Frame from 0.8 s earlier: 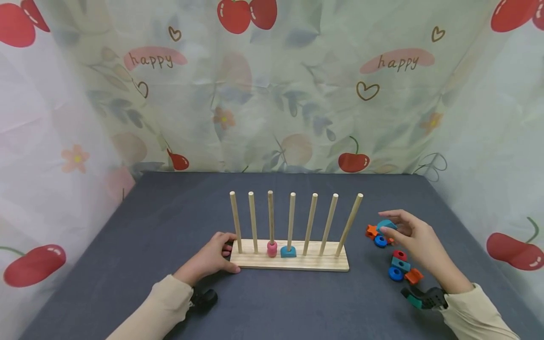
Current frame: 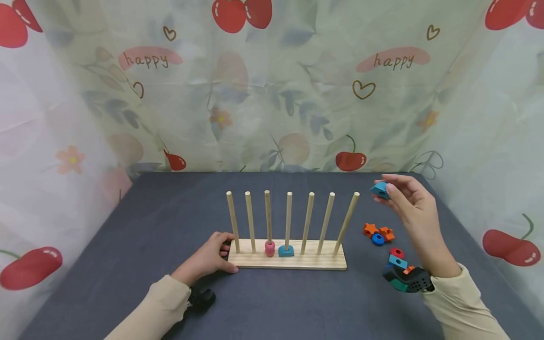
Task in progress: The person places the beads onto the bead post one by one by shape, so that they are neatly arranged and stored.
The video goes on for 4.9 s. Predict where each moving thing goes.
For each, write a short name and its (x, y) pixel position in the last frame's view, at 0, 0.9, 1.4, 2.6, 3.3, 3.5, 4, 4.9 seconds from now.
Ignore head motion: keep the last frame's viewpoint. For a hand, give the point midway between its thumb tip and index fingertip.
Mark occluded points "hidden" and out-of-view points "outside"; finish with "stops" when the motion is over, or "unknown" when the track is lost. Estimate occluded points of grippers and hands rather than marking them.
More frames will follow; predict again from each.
light blue semicircle bead: (381, 191) (327, 173) (301, 182) (288, 197) (288, 202) (288, 213) (287, 237) (286, 247)
right hand: (380, 182) (327, 173) (304, 184) (285, 196) (289, 199) (289, 210) (288, 231) (287, 242)

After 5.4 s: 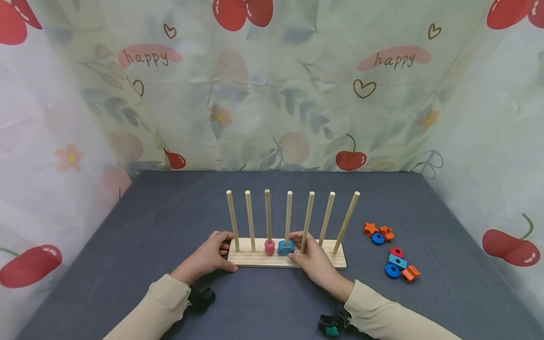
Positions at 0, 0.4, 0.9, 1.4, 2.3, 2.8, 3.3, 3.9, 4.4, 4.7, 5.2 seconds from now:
light blue semicircle bead: (398, 262) (398, 262) (398, 262) (398, 262) (398, 262) (397, 260) (395, 260) (395, 244) (385, 230) (375, 227) (361, 215)
right hand: (289, 242) (300, 250) (323, 261) (372, 240) (395, 249) (389, 256) (388, 257) (389, 238) (378, 223) (370, 223) (356, 212)

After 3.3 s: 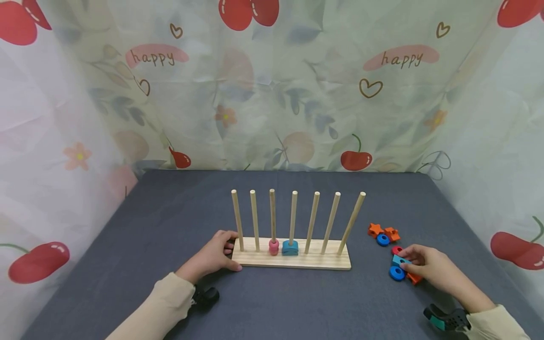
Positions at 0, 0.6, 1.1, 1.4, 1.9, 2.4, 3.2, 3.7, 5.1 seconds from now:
light blue semicircle bead: (401, 262) (401, 245) (392, 231) (381, 228) (367, 216) (339, 200) (305, 194) (301, 193) (293, 217)
right hand: (393, 258) (395, 240) (383, 224) (375, 224) (361, 213) (335, 199) (304, 193) (299, 193) (293, 214)

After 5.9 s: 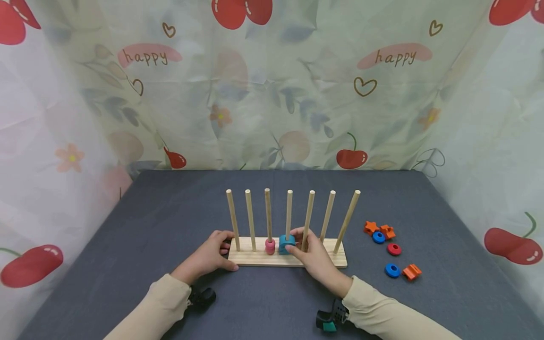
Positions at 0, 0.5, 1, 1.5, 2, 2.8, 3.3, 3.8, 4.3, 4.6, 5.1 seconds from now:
red round bead: (394, 249) (394, 249) (394, 249) (394, 249) (394, 249) (394, 249) (394, 249) (394, 249) (394, 249) (394, 248) (395, 232)
right hand: (288, 238) (287, 239) (288, 238) (298, 246) (312, 254) (367, 241) (381, 245) (390, 243) (385, 246) (386, 246) (385, 230)

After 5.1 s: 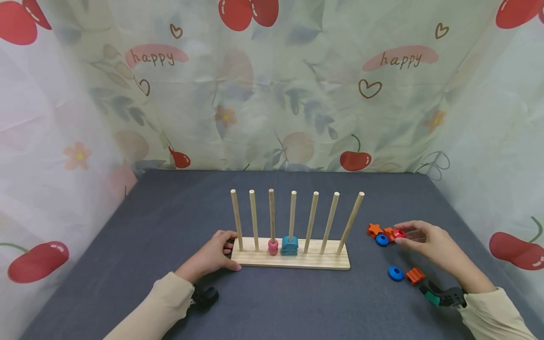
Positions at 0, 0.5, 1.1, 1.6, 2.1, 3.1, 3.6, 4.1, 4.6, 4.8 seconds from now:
red round bead: (399, 234) (389, 209) (374, 182) (346, 185) (332, 186) (315, 195) (314, 210) (310, 228) (308, 244) (306, 247)
right hand: (389, 233) (382, 208) (368, 186) (342, 186) (328, 188) (312, 194) (314, 205) (309, 224) (307, 238) (306, 242)

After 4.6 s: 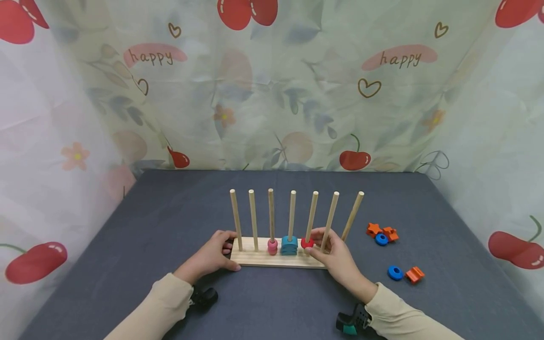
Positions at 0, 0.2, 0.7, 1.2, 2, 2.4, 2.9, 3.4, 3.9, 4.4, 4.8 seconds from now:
dark blue ring bead: (395, 273) (395, 273) (395, 273) (395, 273) (395, 273) (395, 273) (395, 273) (395, 273) (395, 273) (395, 270) (394, 256)
right hand: (306, 238) (306, 242) (306, 244) (306, 245) (323, 255) (351, 250) (385, 247) (385, 259) (384, 266) (383, 266) (381, 252)

